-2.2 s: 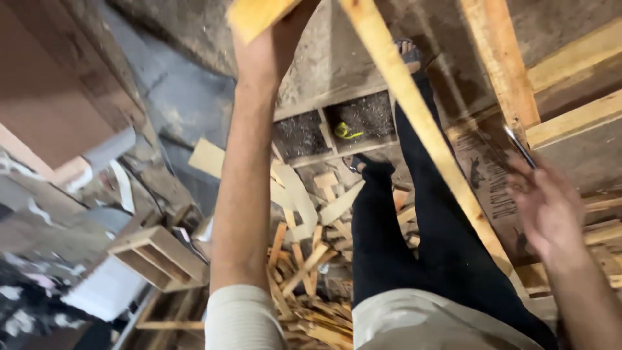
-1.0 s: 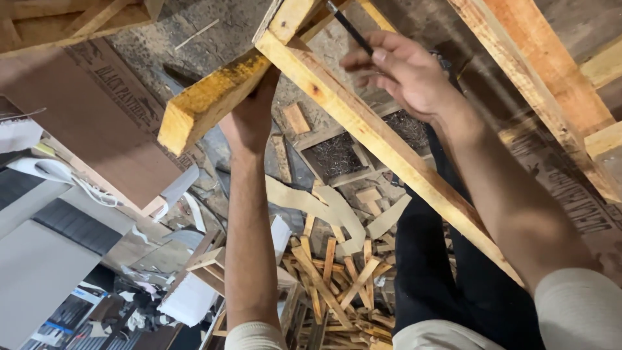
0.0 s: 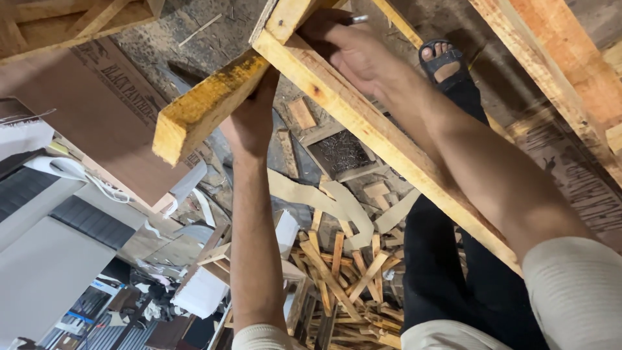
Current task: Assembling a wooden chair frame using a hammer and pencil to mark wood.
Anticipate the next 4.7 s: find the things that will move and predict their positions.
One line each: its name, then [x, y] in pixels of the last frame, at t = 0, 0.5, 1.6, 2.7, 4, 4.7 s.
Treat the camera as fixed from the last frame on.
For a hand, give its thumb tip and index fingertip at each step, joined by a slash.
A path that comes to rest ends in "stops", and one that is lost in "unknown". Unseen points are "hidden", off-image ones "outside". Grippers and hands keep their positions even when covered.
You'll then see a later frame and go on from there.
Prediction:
black pencil: [345, 19] [345, 15] hidden outside outside outside
yellow plank with dark rough edge: [224, 94] [223, 96] outside outside outside outside
left hand: [272, 71]/[262, 63] [273, 72]/[262, 63] outside outside outside outside
right hand: [307, 24]/[291, 21] [307, 21]/[290, 23] outside outside outside outside

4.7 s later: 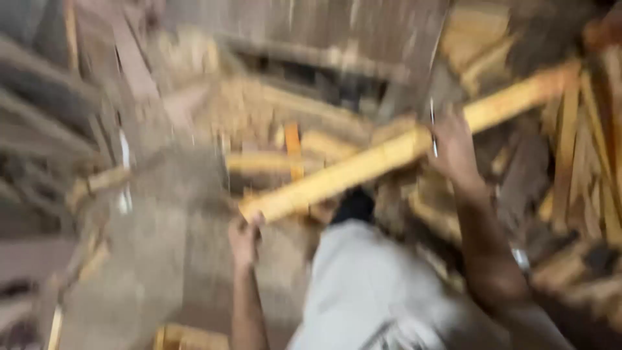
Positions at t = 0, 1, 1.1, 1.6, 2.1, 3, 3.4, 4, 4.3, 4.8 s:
black pencil: [433, 131] hidden hidden hidden [503, 139] [483, 109] [476, 107] [476, 103] [474, 99] [505, 112]
yellow plank with dark rough edge: [408, 146] [499, 40] [500, 86] [530, 160] [532, 136] [510, 105] [508, 103] [506, 98] [503, 96] [555, 111]
left hand: [259, 222]/[258, 227] [414, 154]/[392, 144] [425, 180]/[403, 170] [452, 203]/[435, 182] [448, 174]/[435, 157] [437, 143]/[424, 128] [437, 141]/[423, 126] [434, 134]/[422, 119] [431, 131]/[419, 116] [443, 177]/[428, 162]
right hand: [430, 144]/[422, 125] [504, 53]/[500, 35] [502, 87]/[498, 69] [525, 169]/[525, 149] [497, 160]/[493, 141] [479, 130]/[475, 112] [475, 131]/[470, 113] [472, 124]/[468, 106] [470, 121]/[467, 103] [499, 140]/[496, 120]

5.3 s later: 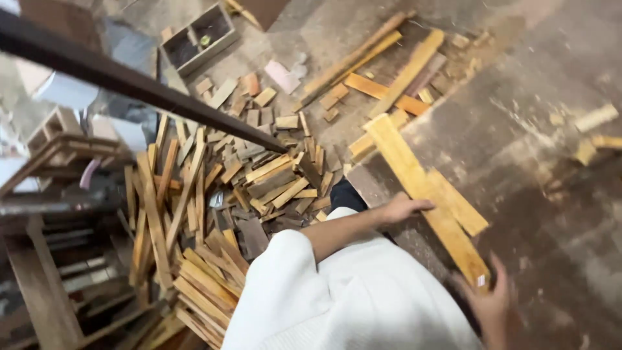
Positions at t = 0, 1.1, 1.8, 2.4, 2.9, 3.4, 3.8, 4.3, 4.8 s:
black pencil: [481, 281] [453, 343] hidden hidden hidden hidden hidden hidden hidden
yellow plank with dark rough edge: [428, 202] [487, 273] [603, 341] [612, 317] [497, 285] [489, 281] [498, 268] [501, 266] [504, 263]
left hand: [433, 205]/[437, 205] [473, 285]/[457, 284] [512, 348]/outside [502, 307]/[498, 308] [487, 303]/[468, 304] [472, 296]/[459, 297] [478, 283]/[465, 286] [481, 281]/[472, 286] [484, 277]/[474, 280]
right hand: [457, 274]/[492, 255] [439, 317]/[469, 327] outside [600, 331]/[585, 311] [441, 345]/[466, 345] [433, 346]/[456, 343] [443, 331]/[468, 334] [439, 326]/[466, 331] [445, 322]/[473, 326]

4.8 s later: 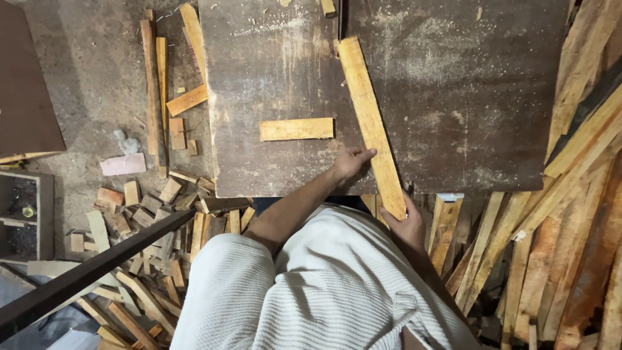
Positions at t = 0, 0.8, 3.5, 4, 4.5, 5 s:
yellow plank with dark rough edge: [372, 129] [315, 115] hidden hidden hidden hidden
long smooth yellow plank: [162, 86] [162, 86] [174, 150] [147, 127] [152, 108] [175, 114]
left hand: [374, 151]/[373, 159] [362, 178]/[364, 169] [178, 168]/[173, 169] [147, 141]/[162, 143] [181, 136]/[181, 149] [189, 140]/[201, 148]
right hand: [382, 210]/[399, 190] [369, 200]/[377, 171] unknown

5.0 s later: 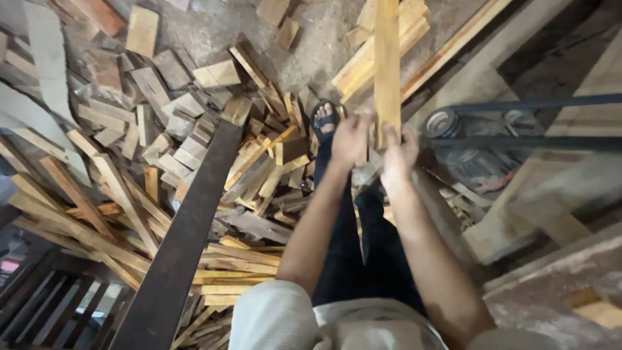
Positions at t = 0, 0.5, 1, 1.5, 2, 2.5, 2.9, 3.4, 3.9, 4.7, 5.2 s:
black pencil: hidden outside hidden hidden hidden [600, 336] hidden hidden hidden outside hidden
short wooden block: hidden [598, 309] [598, 309] [582, 287] [579, 332] [592, 326] outside outside outside outside [604, 344]
long smooth yellow plank: [388, 63] [446, 172] [609, 270] [554, 201] [565, 199] [617, 270] outside outside outside outside [616, 313]
left hand: [371, 115]/[365, 124] [381, 128]/[391, 142] [599, 285]/[588, 293] [537, 278]/[575, 266] [543, 323]/[560, 301] [548, 293]/[551, 280] [601, 276]/[617, 257] outside outside outside/[610, 293] [607, 297]/[593, 286]
right hand: [390, 127]/[390, 123] [564, 347]/[560, 321] outside outside outside [590, 343]/[594, 323] outside [619, 349]/outside outside outside [612, 340]/[618, 333]

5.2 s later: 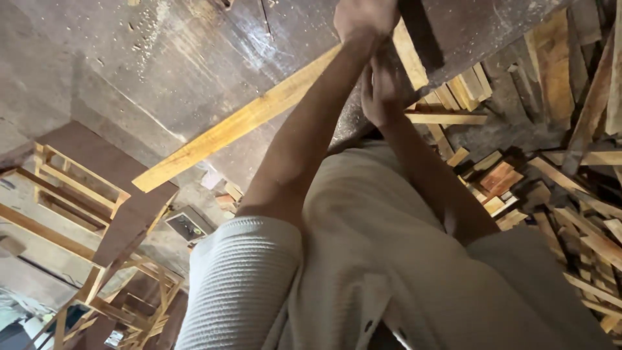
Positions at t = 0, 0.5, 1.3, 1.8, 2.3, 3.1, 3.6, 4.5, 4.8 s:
black pencil: hidden hidden [262, 64] [188, 90] [162, 51] [160, 35] [161, 36] [161, 33] [158, 32]
short wooden block: [408, 51] [408, 51] [287, 137] [273, 141] stops
long smooth yellow plank: [267, 105] [266, 111] [231, 111] [186, 121] [161, 109] [155, 99] [157, 99] [160, 93] [158, 91]
left hand: outside/[376, 12] outside/[372, 4] [261, 133]/[261, 118] [161, 144]/[176, 145] [136, 134]/[151, 138] [122, 129]/[139, 136] [122, 130]/[137, 132] [122, 128]/[139, 133] [118, 126]/[138, 137]
right hand: [366, 65]/[367, 50] [374, 68]/[367, 62] [274, 102]/[255, 74] [205, 124]/[182, 97] [186, 101]/[170, 67] [185, 90]/[169, 50] [186, 92]/[169, 48] [185, 87]/[167, 42] [183, 84]/[164, 38]

